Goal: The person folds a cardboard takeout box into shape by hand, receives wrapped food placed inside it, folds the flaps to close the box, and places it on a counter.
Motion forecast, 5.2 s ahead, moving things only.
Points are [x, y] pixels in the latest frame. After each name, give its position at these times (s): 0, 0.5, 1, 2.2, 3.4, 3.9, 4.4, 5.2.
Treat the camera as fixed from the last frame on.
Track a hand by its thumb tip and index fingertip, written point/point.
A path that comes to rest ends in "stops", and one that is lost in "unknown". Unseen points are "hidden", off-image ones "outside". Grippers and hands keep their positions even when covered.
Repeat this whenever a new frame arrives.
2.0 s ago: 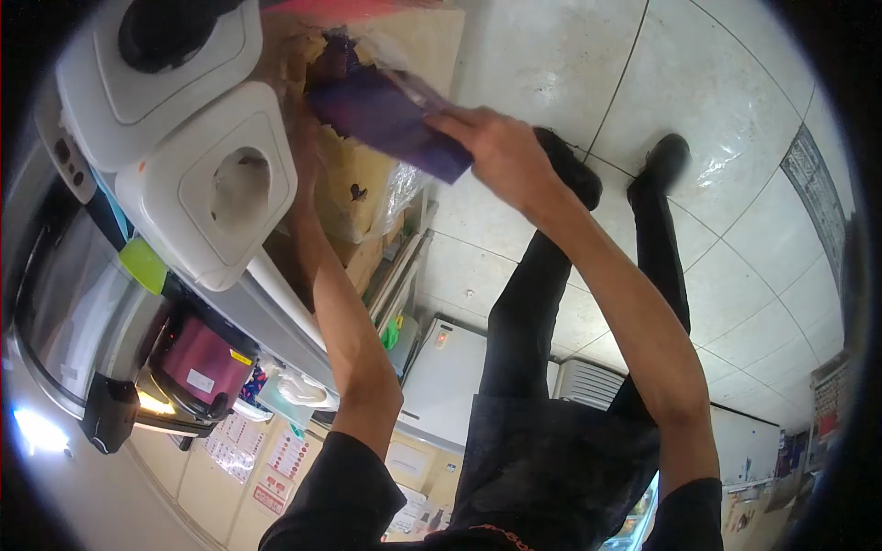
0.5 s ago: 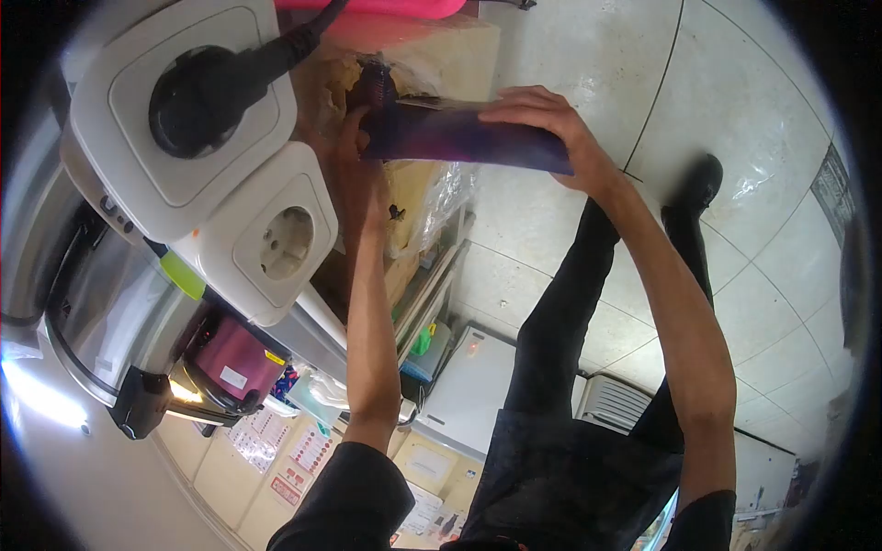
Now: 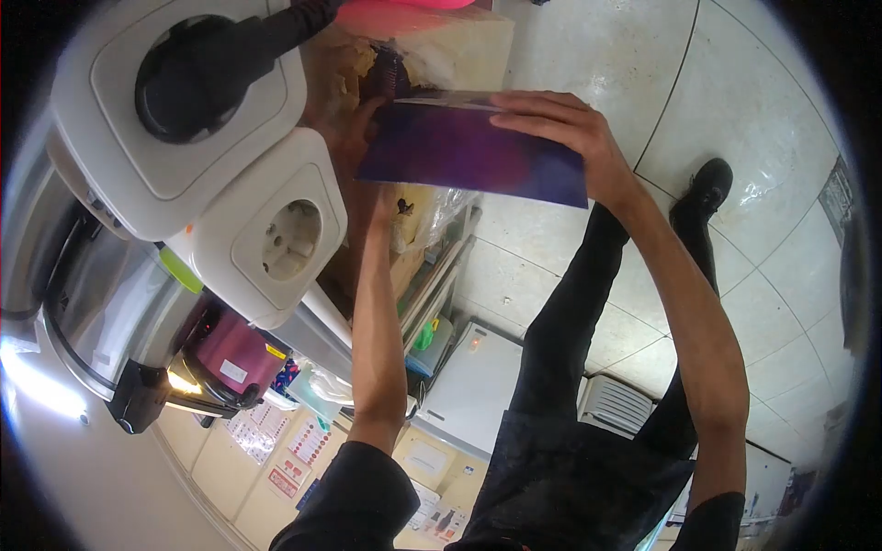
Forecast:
flat purple printed takeout box blank: [473, 147] [472, 165] [470, 167] [478, 148] [482, 144] [481, 151] [455, 134] [426, 136]
left hand: [393, 122]/[377, 94] [410, 118]/[386, 92] [394, 122]/[379, 102] [405, 130]/[396, 105] [401, 128]/[380, 90] [394, 124]/[378, 94] [401, 137]/[381, 108] [359, 152]/[340, 106]
right hand: [517, 158]/[495, 123] [524, 170]/[493, 135] [508, 180]/[482, 135] [514, 154]/[487, 115] [521, 155]/[500, 110] [522, 169]/[502, 120] [504, 148]/[484, 103] [494, 138]/[472, 108]

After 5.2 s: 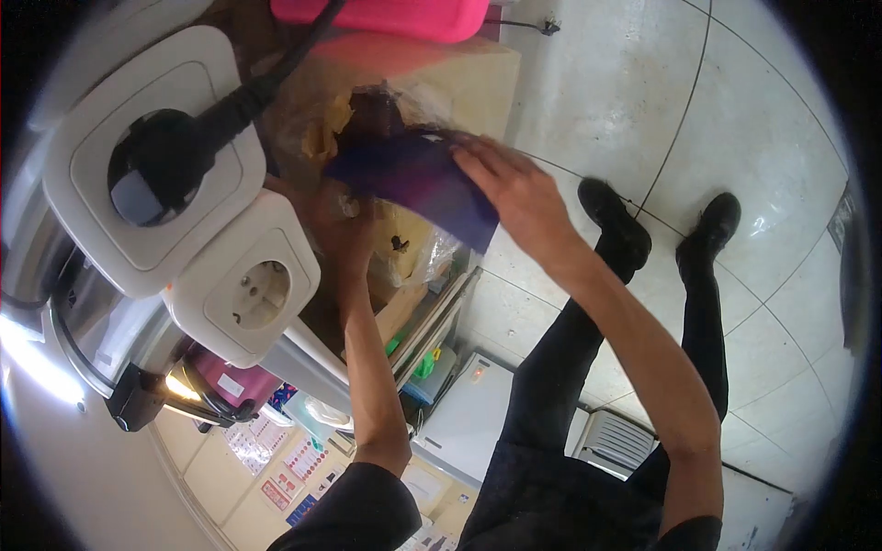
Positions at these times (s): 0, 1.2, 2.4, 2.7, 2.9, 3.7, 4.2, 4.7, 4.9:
flat purple printed takeout box blank: [416, 179] [417, 169] [425, 170] [426, 187] [418, 177] [398, 145] [409, 135] [379, 182] hidden
left hand: [352, 191]/[333, 146] [365, 180]/[335, 123] [348, 165]/[322, 144] [363, 135]/[338, 116] [354, 147]/[336, 132] [341, 120]/[332, 103] [419, 191]/[378, 140] [551, 514]/[557, 499] [605, 514]/[616, 472]
right hand: [485, 182]/[462, 151] [475, 173]/[461, 141] [446, 216]/[452, 216] [448, 233]/[449, 226] [446, 231]/[448, 226] [407, 164]/[415, 159] [511, 153]/[535, 122] unknown

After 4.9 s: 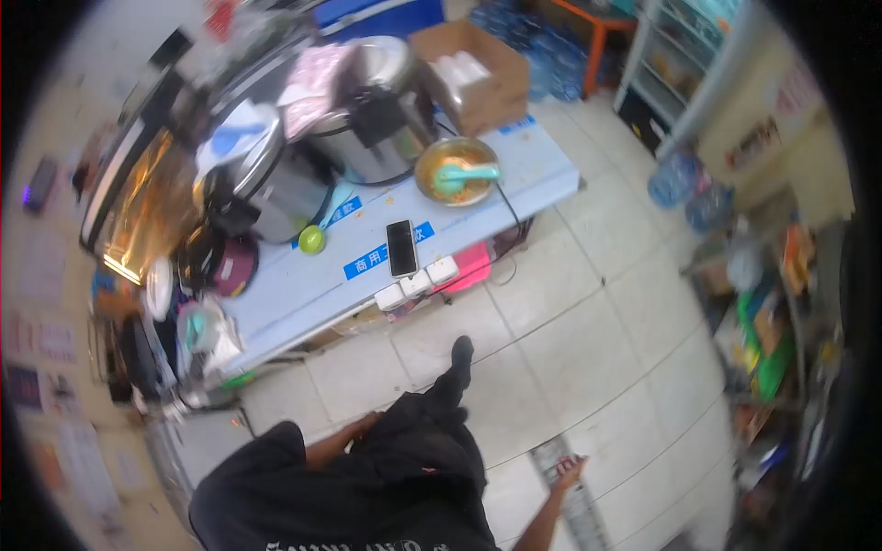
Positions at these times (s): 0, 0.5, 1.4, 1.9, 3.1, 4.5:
left hand: [391, 428]/[395, 417] [557, 259]/[553, 264] [616, 111]/[613, 116] [520, 15]/[517, 17] [375, 12]/[369, 19] [231, 76]/[235, 73]
right hand: [587, 457]/[579, 453] [608, 379]/[606, 382] [671, 133]/[671, 137] [594, 70]/[596, 75] [407, 2]/[410, 4] [240, 54]/[241, 54]

